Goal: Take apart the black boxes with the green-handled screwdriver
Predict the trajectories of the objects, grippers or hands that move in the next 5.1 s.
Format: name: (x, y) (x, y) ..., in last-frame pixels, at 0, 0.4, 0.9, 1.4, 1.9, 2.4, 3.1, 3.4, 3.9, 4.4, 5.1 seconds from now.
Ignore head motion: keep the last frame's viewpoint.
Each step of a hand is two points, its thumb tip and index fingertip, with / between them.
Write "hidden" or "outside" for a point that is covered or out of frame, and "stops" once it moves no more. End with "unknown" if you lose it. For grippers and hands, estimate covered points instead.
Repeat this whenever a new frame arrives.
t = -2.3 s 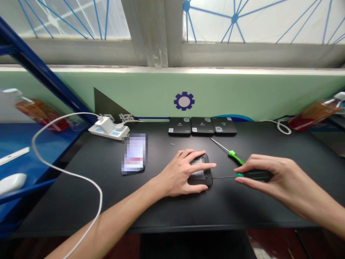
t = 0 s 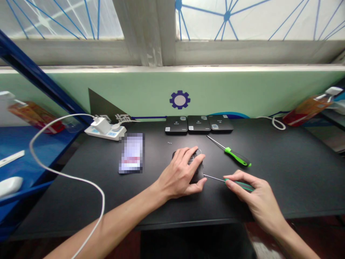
dark green and black screwdriver: (231, 183) (231, 183) (230, 183) (259, 158) (246, 151) stops
black box cover with metal plate: (192, 165) (191, 164) (192, 164) (171, 147) (170, 145) (164, 141) (161, 138) (161, 137) (161, 138) (163, 139) (156, 135)
black box shell with green circuit board: hidden hidden hidden (188, 169) (188, 169) (188, 169) (200, 164) (198, 167) (199, 158) (198, 155) (201, 151)
left hand: (204, 180)/(204, 158) (202, 180)/(206, 157) (205, 181)/(207, 157) (155, 129)/(177, 125) (151, 129)/(176, 127) (144, 127)/(170, 125) (138, 124)/(166, 121) (141, 124)/(166, 121) (143, 123)/(166, 121) (146, 123)/(169, 122) (137, 122)/(160, 118)
right hand: (226, 181)/(226, 184) (225, 181)/(224, 185) (225, 182)/(224, 185) (260, 158)/(256, 150) (249, 152)/(247, 148) (195, 186)/(193, 151) (208, 182)/(206, 146) (208, 181)/(202, 148) (207, 176)/(211, 140) (204, 174)/(212, 137) (205, 170)/(210, 132)

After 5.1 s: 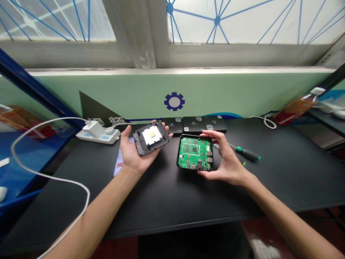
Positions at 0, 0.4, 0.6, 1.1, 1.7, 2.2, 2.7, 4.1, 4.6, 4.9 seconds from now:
lime green and black screwdriver: (244, 163) (244, 163) (244, 163) (244, 163) (244, 163) (244, 163) (244, 163) (251, 152) (200, 131) (194, 131)
black box cover with metal plate: (151, 137) (153, 138) (155, 139) (157, 141) (170, 151) (174, 155) (184, 169) (189, 176) stops
black box shell with green circuit board: (195, 153) (191, 152) (190, 151) (188, 148) (192, 147) (184, 145) stops
left hand: (131, 125)/(155, 121) (141, 131)/(155, 122) (144, 134)/(159, 124) (151, 138)/(163, 126) (163, 144)/(176, 137) (166, 145)/(178, 138) unknown
right hand: (200, 171)/(204, 134) (195, 164)/(194, 151) (193, 162)/(192, 151) (191, 158)/(191, 145) (196, 154)/(194, 141) (194, 161)/(193, 148) (189, 176)/(186, 159) (259, 146)/(256, 141) (216, 103)/(203, 136) (206, 110)/(198, 140)

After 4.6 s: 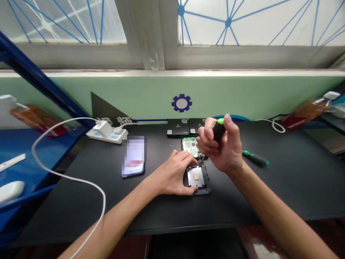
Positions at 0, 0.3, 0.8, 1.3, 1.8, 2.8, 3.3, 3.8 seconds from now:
lime green and black screwdriver: (215, 135) (205, 134) (205, 138) (206, 140) (206, 141) (196, 146) (201, 144) (203, 144)
left hand: (196, 189)/(197, 169) (197, 186)/(193, 169) stops
right hand: (232, 108)/(215, 139) (220, 114)/(209, 143) (223, 118)/(210, 147) (225, 120)/(210, 148) (228, 117)/(212, 146) (203, 127)/(204, 131) (219, 119)/(207, 133) (220, 120)/(206, 129)

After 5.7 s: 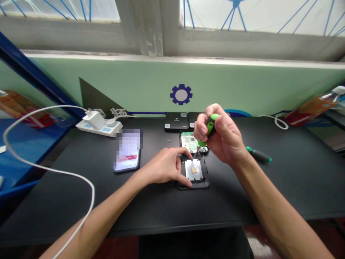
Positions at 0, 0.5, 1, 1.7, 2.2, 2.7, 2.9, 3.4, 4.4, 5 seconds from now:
lime green and black screwdriver: (208, 131) (207, 133) (208, 131) (207, 132) (208, 133) (209, 132) (208, 132) (221, 126) (218, 128) (219, 128)
left hand: (199, 191)/(191, 163) (199, 190)/(191, 163) (199, 189)/(192, 163) (193, 162)/(192, 163) (195, 162)/(194, 162) (194, 162)/(192, 162) (194, 162)/(193, 162) (188, 153)/(186, 152) (172, 144)/(173, 144) (175, 143)/(175, 141)
right hand: (222, 113)/(209, 120) (230, 105)/(208, 124) (230, 103)/(202, 123) (225, 108)/(206, 121) (234, 101)/(207, 124) (232, 103)/(204, 121) (224, 110)/(208, 121) (254, 86)/(235, 106) (248, 89)/(229, 109) (245, 91)/(228, 113)

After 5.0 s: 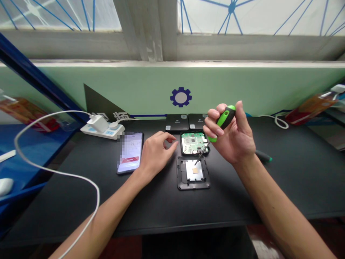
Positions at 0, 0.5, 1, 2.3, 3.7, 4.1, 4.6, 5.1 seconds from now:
lime green and black screwdriver: (217, 129) (222, 142) (219, 144) (219, 151) (227, 150) (224, 156) (220, 150) (222, 153)
left hand: (175, 144)/(175, 143) (199, 182)/(200, 172) (199, 180)/(204, 168) (202, 180)/(203, 178) stops
right hand: (240, 94)/(225, 114) (235, 116)/(227, 142) (227, 124)/(221, 149) (245, 147)/(220, 144) (254, 141)/(227, 173) (251, 144)/(225, 154) (247, 141)/(222, 155) (252, 144)/(222, 156)

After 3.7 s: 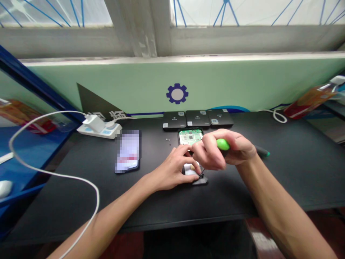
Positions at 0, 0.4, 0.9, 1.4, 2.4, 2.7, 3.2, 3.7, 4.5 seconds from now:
lime green and black screwdriver: (219, 147) (217, 153) (213, 147) (215, 150) (219, 150) (214, 152) (217, 150) (216, 146) (217, 145)
left hand: (198, 179)/(201, 175) (199, 178)/(201, 173) (198, 178)/(200, 175) (198, 178)/(200, 174) (196, 178)/(197, 162) (191, 179)/(196, 163) (190, 178)/(197, 164) unknown
right hand: (246, 136)/(221, 170) (243, 140)/(218, 151) (239, 137)/(215, 152) (244, 140)/(216, 153) (239, 135)/(218, 169) (234, 139)/(215, 147) (242, 139)/(215, 151) (243, 131)/(214, 148) (241, 120)/(217, 153)

